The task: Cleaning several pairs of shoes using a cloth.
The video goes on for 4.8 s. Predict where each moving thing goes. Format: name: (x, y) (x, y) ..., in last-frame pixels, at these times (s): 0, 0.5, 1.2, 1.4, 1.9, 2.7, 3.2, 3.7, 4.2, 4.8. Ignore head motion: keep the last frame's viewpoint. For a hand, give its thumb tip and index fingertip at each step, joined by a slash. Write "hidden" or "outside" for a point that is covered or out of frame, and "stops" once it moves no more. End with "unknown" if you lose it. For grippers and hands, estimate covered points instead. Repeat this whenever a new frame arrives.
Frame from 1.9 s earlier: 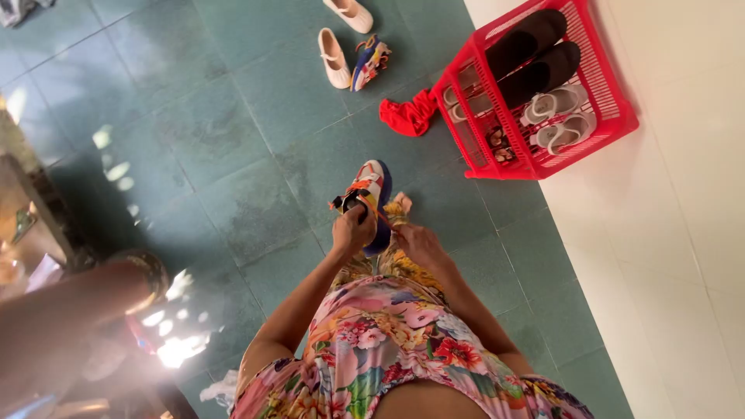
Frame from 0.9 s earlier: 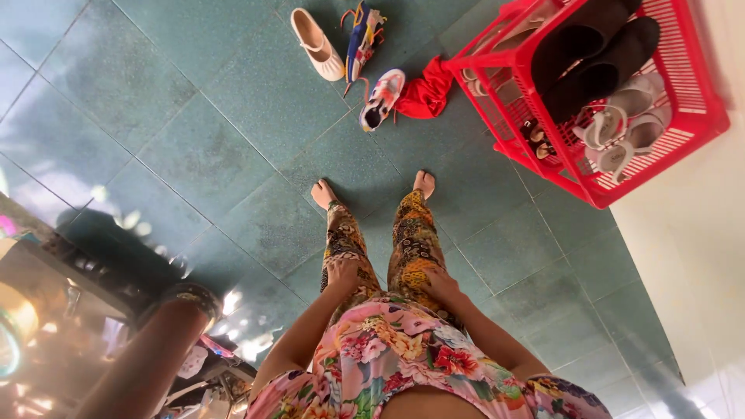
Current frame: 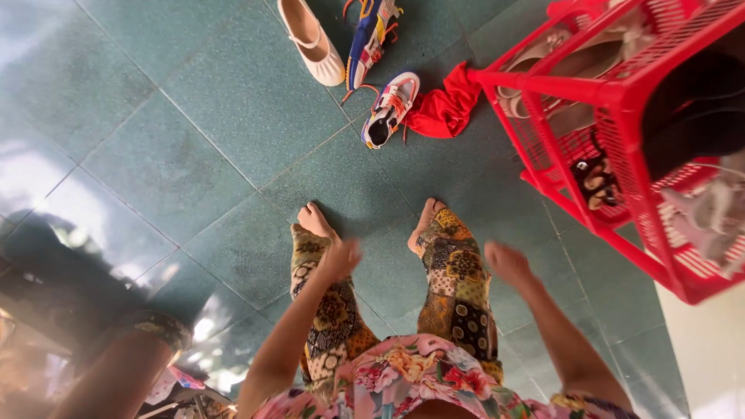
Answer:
multicolored sneaker with orange laces: (391, 109) (402, 94) (396, 104) (395, 111) (398, 100) (394, 100) (388, 100) (390, 98) (382, 96) (371, 94)
red cloth: (446, 107) (446, 107) (446, 107) (446, 107) (446, 107) (446, 107) (446, 107) (446, 107) (440, 110) (430, 98)
left hand: (361, 253)/(353, 249) (396, 113)/(400, 108) (389, 110)/(392, 107) (379, 111)/(391, 111) (381, 115)/(391, 111) (386, 118)/(391, 112) (370, 115)/(383, 103) (387, 121)/(392, 111) (379, 118)/(380, 105) (386, 119)/(383, 105)
right hand: (488, 252)/(493, 255) (415, 115)/(416, 98) (397, 132)/(402, 107) (393, 136)/(401, 118) (410, 130)/(412, 111) (407, 123)/(414, 110) (403, 127)/(406, 111) (409, 124)/(411, 106) (432, 132)/(442, 105) (448, 101)/(449, 96)

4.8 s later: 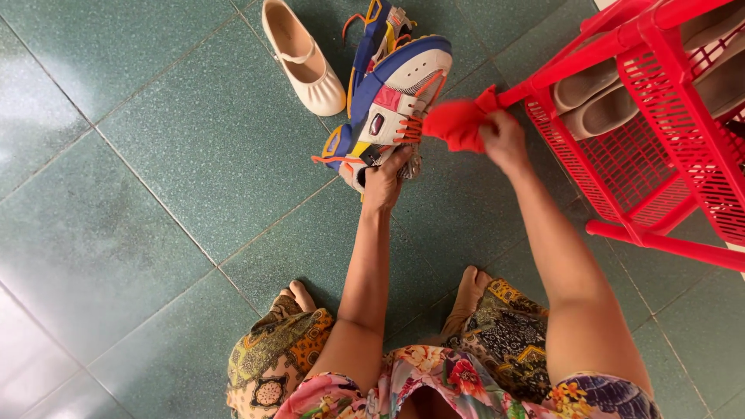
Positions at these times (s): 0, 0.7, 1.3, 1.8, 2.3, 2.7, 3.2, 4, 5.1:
multicolored sneaker with orange laces: (388, 113) (386, 156) (382, 173) (382, 164) (387, 167) (390, 158) (407, 177) (393, 170) (423, 147)
red cloth: (459, 122) (452, 94) (427, 109) (413, 137) (433, 128) (423, 167) (456, 143) (445, 136) (505, 124)
left hand: (406, 151)/(401, 132) (420, 167)/(423, 157) (425, 189)/(418, 184) (438, 181)/(436, 160) (445, 186)/(441, 161) (449, 193)/(444, 164) (448, 191)/(444, 170) (433, 178)/(429, 164) (409, 160)/(421, 145)
right hand: (484, 126)/(485, 119) (432, 131)/(446, 113) (412, 152)/(419, 131) (411, 165)/(417, 147) (421, 155)/(432, 139) (396, 199)/(396, 179) (461, 148)/(461, 128) (445, 159)/(435, 153) (529, 100)/(533, 79)

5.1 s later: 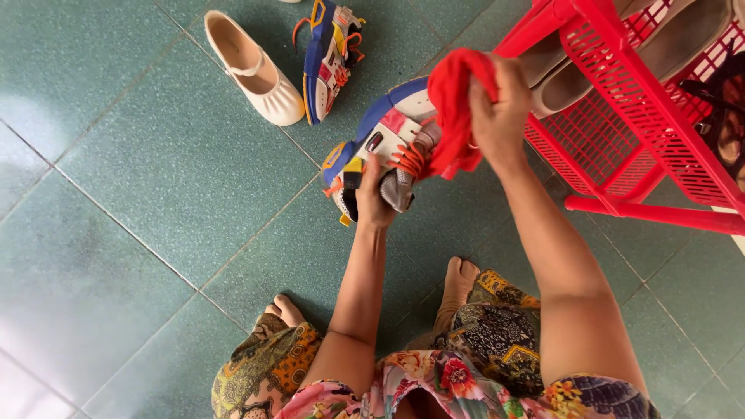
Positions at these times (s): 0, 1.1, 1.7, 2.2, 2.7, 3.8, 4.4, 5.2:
multicolored sneaker with orange laces: (387, 140) (376, 126) (376, 125) (373, 128) (347, 132) (342, 131) (365, 140) (338, 119)
red cloth: (456, 107) (413, 128) (404, 151) (410, 174) (399, 179) (406, 132) (413, 164) (383, 173)
left hand: (373, 155)/(385, 138) (382, 166)/(396, 164) (372, 167)/(387, 170) (357, 165)/(369, 160) (327, 161)/(332, 131) (314, 154)/(326, 131) (319, 173)/(357, 144) (317, 156)/(341, 132)
right hand: (478, 79)/(478, 57) (411, 162)/(397, 116) (414, 177)/(394, 122) (423, 187)/(399, 141) (390, 187)/(388, 158) (392, 156)/(397, 129) (406, 184)/(396, 156) (382, 201)/(374, 176)

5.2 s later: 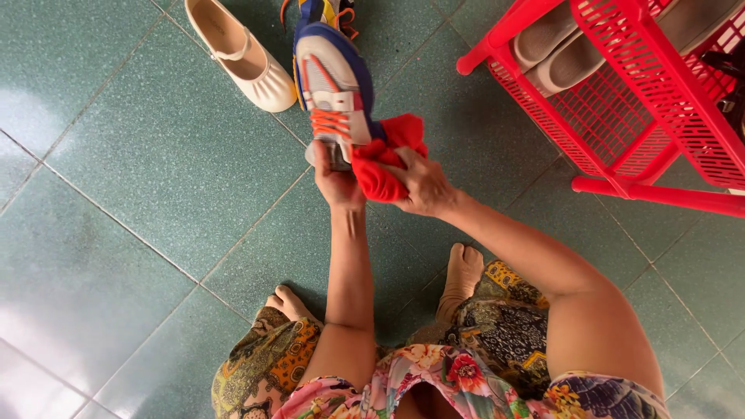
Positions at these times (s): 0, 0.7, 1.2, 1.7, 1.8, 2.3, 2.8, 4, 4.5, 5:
multicolored sneaker with orange laces: (338, 102) (304, 106) (313, 108) (386, 95) (367, 105) (364, 125) (367, 149) (383, 140) (396, 144) (422, 128)
red cloth: (385, 161) (407, 153) (415, 155) (448, 99) (440, 99) (472, 76) (405, 123) (443, 98) (449, 89) (456, 103)
left hand: (316, 142)/(342, 117) (274, 143)/(286, 117) (283, 146)/(294, 117) (335, 153)/(361, 116) (356, 150)/(347, 130) (380, 145)/(381, 133) (403, 159)/(407, 147) (409, 165)/(416, 148) (420, 174)/(417, 153) (435, 166)/(431, 138)
right hand: (384, 190)/(376, 164) (415, 157)/(417, 125) (428, 154)/(425, 137) (462, 99)/(449, 97) (457, 103)/(451, 105) (469, 89)/(464, 75) (398, 146)/(398, 115) (431, 115)/(436, 89) (452, 104)/(444, 68) (434, 107)/(437, 84)

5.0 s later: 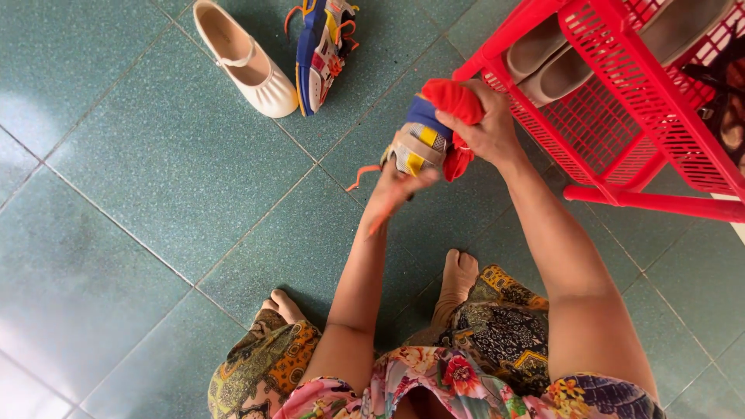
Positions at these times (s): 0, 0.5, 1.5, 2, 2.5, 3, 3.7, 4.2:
multicolored sneaker with orange laces: (421, 140) (373, 127) (344, 135) (371, 134) (382, 136) (378, 137) (337, 142) (334, 138)
red cloth: (454, 116) (378, 153) (412, 192) (422, 190) (421, 184) (452, 136) (409, 124) (390, 145)
left hand: (433, 177)/(429, 150) (380, 147)/(383, 128) (389, 159)/(385, 150) (364, 155)/(364, 136) (353, 147)/(359, 129) (353, 146)/(356, 127) (393, 162)/(393, 154) (399, 170)/(403, 163)
right hand: (433, 120)/(436, 98) (385, 169)/(381, 143) (405, 152)/(401, 125) (406, 165)/(410, 153) (406, 164)/(406, 149) (462, 106)/(466, 98) (400, 132)/(405, 113) (392, 159)/(397, 134)

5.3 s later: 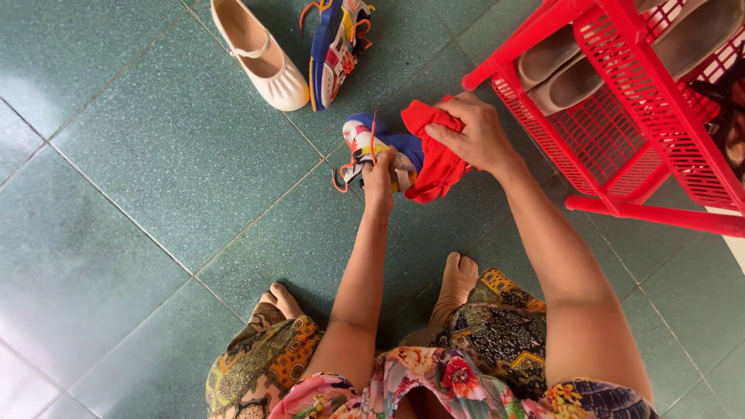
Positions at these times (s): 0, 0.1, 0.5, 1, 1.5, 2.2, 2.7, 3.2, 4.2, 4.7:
multicolored sneaker with orange laces: (380, 149) (382, 151) (387, 103) (358, 108) (407, 123) (428, 140) (360, 112) (380, 112) (391, 102) (395, 105)
red cloth: (435, 151) (436, 159) (405, 154) (395, 158) (466, 133) (471, 141) (448, 166) (419, 154) (431, 164) (443, 145)
left hand: (386, 146)/(389, 147) (393, 157)/(392, 156) (408, 167)/(411, 156) (397, 170)/(401, 162) (429, 188)/(427, 170) (430, 176)/(432, 164) (373, 152)/(370, 141) (373, 152)/(379, 142) (404, 172)/(406, 157) (394, 158)/(394, 143)
right hand: (432, 128)/(439, 109) (430, 132)/(437, 111) (408, 145)/(409, 125) (401, 158)/(404, 140) (459, 94)/(458, 85) (449, 91)/(458, 73) (433, 154)/(436, 136) (415, 166)/(412, 140) (407, 144)/(427, 139) (460, 106)/(462, 106)

